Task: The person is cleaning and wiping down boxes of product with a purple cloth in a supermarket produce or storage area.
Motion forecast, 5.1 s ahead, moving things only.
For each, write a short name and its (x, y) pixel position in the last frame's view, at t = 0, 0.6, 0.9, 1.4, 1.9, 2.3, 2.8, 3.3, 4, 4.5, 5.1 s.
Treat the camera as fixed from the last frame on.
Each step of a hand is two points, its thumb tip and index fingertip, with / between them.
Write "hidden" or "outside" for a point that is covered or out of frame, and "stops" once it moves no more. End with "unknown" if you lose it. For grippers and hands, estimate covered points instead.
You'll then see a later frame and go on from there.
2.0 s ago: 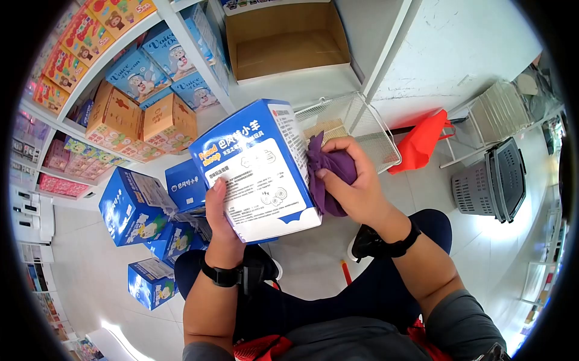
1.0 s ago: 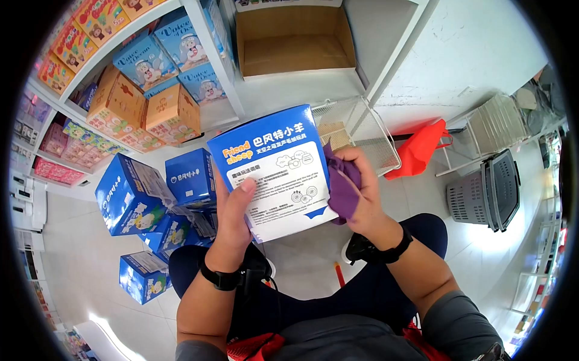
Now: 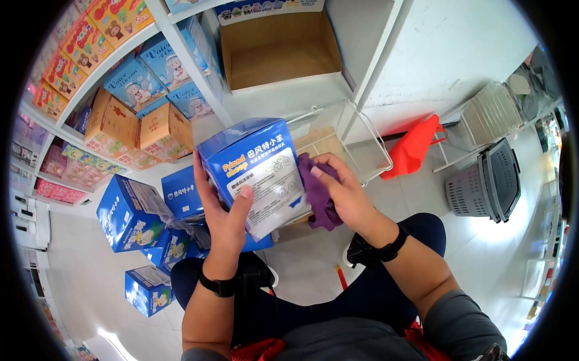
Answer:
blue sheep toy box: (255, 177) (278, 158) (278, 143) (309, 75) (254, 43) (259, 41) (254, 43) (245, 44) stops
blue sheep toy box: (132, 213) (132, 213) (132, 213) (132, 213) (132, 213) (132, 213) (132, 213) (132, 213) (132, 213) (134, 213) (213, 141)
purple cloth: (319, 191) (325, 185) (331, 175) (361, 107) (377, 99) (373, 100) (365, 103) (381, 109) (354, 143) (361, 144) (386, 144)
left hand: (248, 185)/(198, 154) (250, 182)/(246, 161) (248, 161)/(249, 157) (275, 72)/(286, 75) (242, 31)/(235, 38) (265, 47)/(251, 22) (248, 47)/(246, 26) (289, 58)/(290, 56) (196, 228)/(189, 164) (129, 240)/(99, 189) (174, 193)/(123, 72)
right hand: (308, 174)/(306, 167) (307, 171)/(312, 158) (308, 173)/(318, 153) (344, 111)/(354, 87) (361, 100)/(371, 85) (357, 109)/(369, 89) (352, 112)/(361, 92) (368, 103)/(378, 91) (342, 134)/(351, 116) (348, 135)/(356, 117) (374, 142)/(384, 114)

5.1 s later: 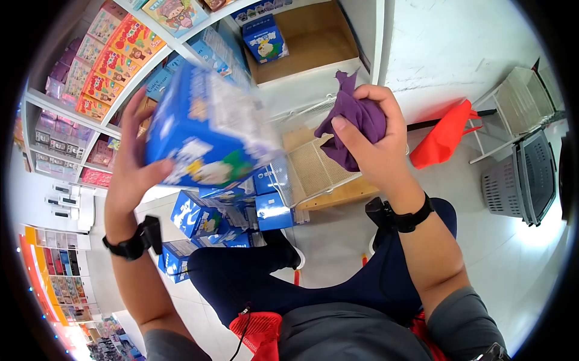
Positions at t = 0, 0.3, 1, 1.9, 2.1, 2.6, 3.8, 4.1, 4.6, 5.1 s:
blue sheep toy box: (208, 131) (326, 106) (314, 162) (299, 181) (305, 187) (304, 208) (303, 196) (300, 214) (301, 194) (299, 198)
purple cloth: (351, 123) (394, 116) (364, 160) (289, 171) (275, 194) (278, 158) (266, 210) (274, 170) (270, 207) (281, 209)
left hand: (173, 164)/(145, 90) (333, 122)/(287, 42) (304, 205)/(267, 132) (287, 223)/(270, 139) (284, 232)/(278, 150) (286, 240)/(279, 163) (282, 235)/(271, 161) (287, 239)/(274, 171) (284, 224)/(270, 156) (284, 230)/(264, 156)
right hand: (334, 122)/(349, 94) (379, 101)/(386, 86) (346, 140)/(348, 138) (302, 190)/(289, 165) (291, 225)/(276, 208) (293, 181)/(279, 164) (276, 237)/(270, 227) (285, 194)/(274, 176) (285, 235)/(273, 224) (296, 233)/(285, 222)

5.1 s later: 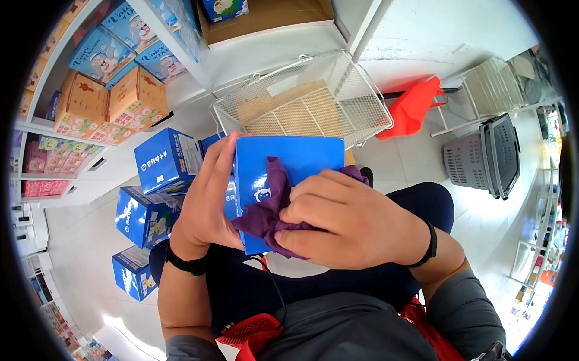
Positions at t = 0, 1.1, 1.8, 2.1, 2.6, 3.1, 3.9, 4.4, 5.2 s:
blue sheep toy box: (288, 190) (277, 188) (283, 188) (293, 193) (296, 187) (292, 177) (300, 190) (292, 180) (288, 183)
purple cloth: (274, 212) (311, 158) (323, 134) (315, 136) (268, 170) (285, 198) (291, 137) (297, 165) (327, 133)
left hand: (272, 236)/(237, 132) (263, 237)/(225, 134) (271, 242)/(232, 129) (276, 239)/(242, 131) (278, 239)/(260, 134) (278, 237)/(242, 120) (281, 240)/(245, 122) (279, 238)/(242, 124) (270, 240)/(233, 128)
right hand: (300, 242)/(287, 232) (327, 196)/(327, 184) (330, 166)/(332, 149) (325, 161)/(321, 143) (284, 219)/(280, 205) (304, 242)/(298, 230) (305, 171)/(308, 153) (307, 208)/(303, 191) (336, 151)/(331, 133)

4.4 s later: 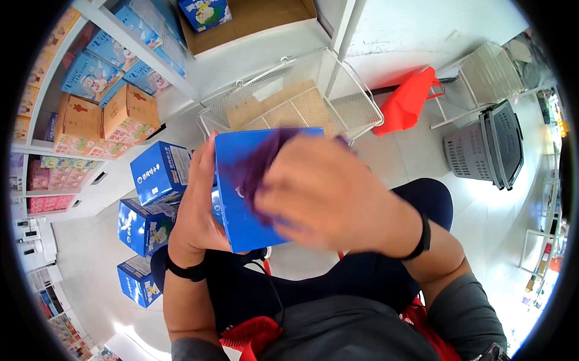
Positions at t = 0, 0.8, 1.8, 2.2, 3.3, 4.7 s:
blue sheep toy box: (270, 188) (266, 191) (269, 192) (252, 181) (260, 184) (259, 184)
purple cloth: (264, 175) (294, 139) (299, 132) (282, 194) (299, 135) (272, 183)
left hand: (262, 245)/(217, 136) (253, 247)/(209, 141) (255, 253)/(210, 142) (243, 241)/(207, 136) (247, 246)/(213, 139) (249, 251)/(209, 137)
right hand: (280, 217)/(269, 202) (307, 157)/(296, 140) (310, 150)/(302, 133) (308, 222)/(294, 215) (309, 147)/(301, 131) (301, 229)/(277, 218)

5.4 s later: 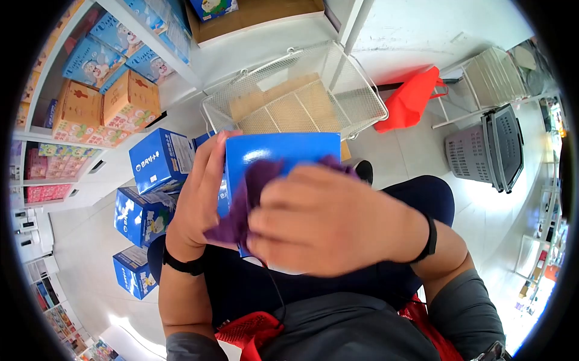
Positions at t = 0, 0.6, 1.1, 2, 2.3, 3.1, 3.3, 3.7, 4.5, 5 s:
blue sheep toy box: (280, 185) (264, 199) (253, 220) (284, 188) (261, 223) (261, 216) (281, 177) (273, 184) (258, 199) (258, 208)
purple cloth: (250, 204) (232, 170) (215, 214) (226, 209) (237, 185) (239, 182) (211, 225) (215, 226) (240, 238) (255, 250)
left hand: (261, 226)/(229, 134) (249, 243)/(209, 138) (266, 259)/(203, 173) (266, 232)/(256, 210) (278, 251)/(240, 211) (276, 249)/(205, 197) (270, 212)/(226, 184) (271, 233)/(224, 197) (273, 244)/(190, 190) (271, 250)/(189, 189)
right hand: (282, 251)/(261, 240) (254, 190)/(234, 172) (221, 226)/(221, 204) (218, 242)/(214, 231) (236, 226)/(239, 214) (244, 204)/(240, 190) (207, 249)/(197, 241) (227, 244)/(217, 237) (249, 264)/(244, 257) (265, 262)/(262, 258)

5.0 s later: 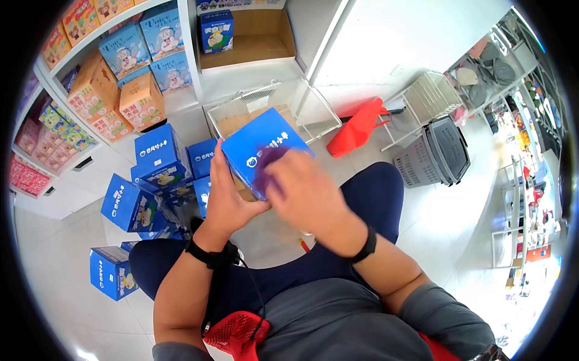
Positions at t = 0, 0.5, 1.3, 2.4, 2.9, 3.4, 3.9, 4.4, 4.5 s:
blue sheep toy box: (266, 154) (264, 157) (263, 152) (258, 155) (258, 160) (253, 158) (250, 151) (240, 151) (241, 152)
purple cloth: (271, 168) (291, 152) (293, 165) (286, 142) (242, 126) (259, 132) (245, 141) stops
left hand: (271, 197)/(219, 139) (266, 200)/(223, 139) (261, 197)/(224, 132) (260, 197)/(219, 134) (262, 200)/(220, 134) (263, 197)/(218, 133) (239, 200)/(207, 131) outside outside
right hand: (275, 183)/(276, 171) (290, 166)/(293, 153) (298, 183)/(291, 169) (292, 162)/(292, 148) (246, 136)/(248, 124) (267, 149)/(262, 123) (255, 165)/(250, 139) (252, 160)/(247, 137) (253, 160)/(248, 137)

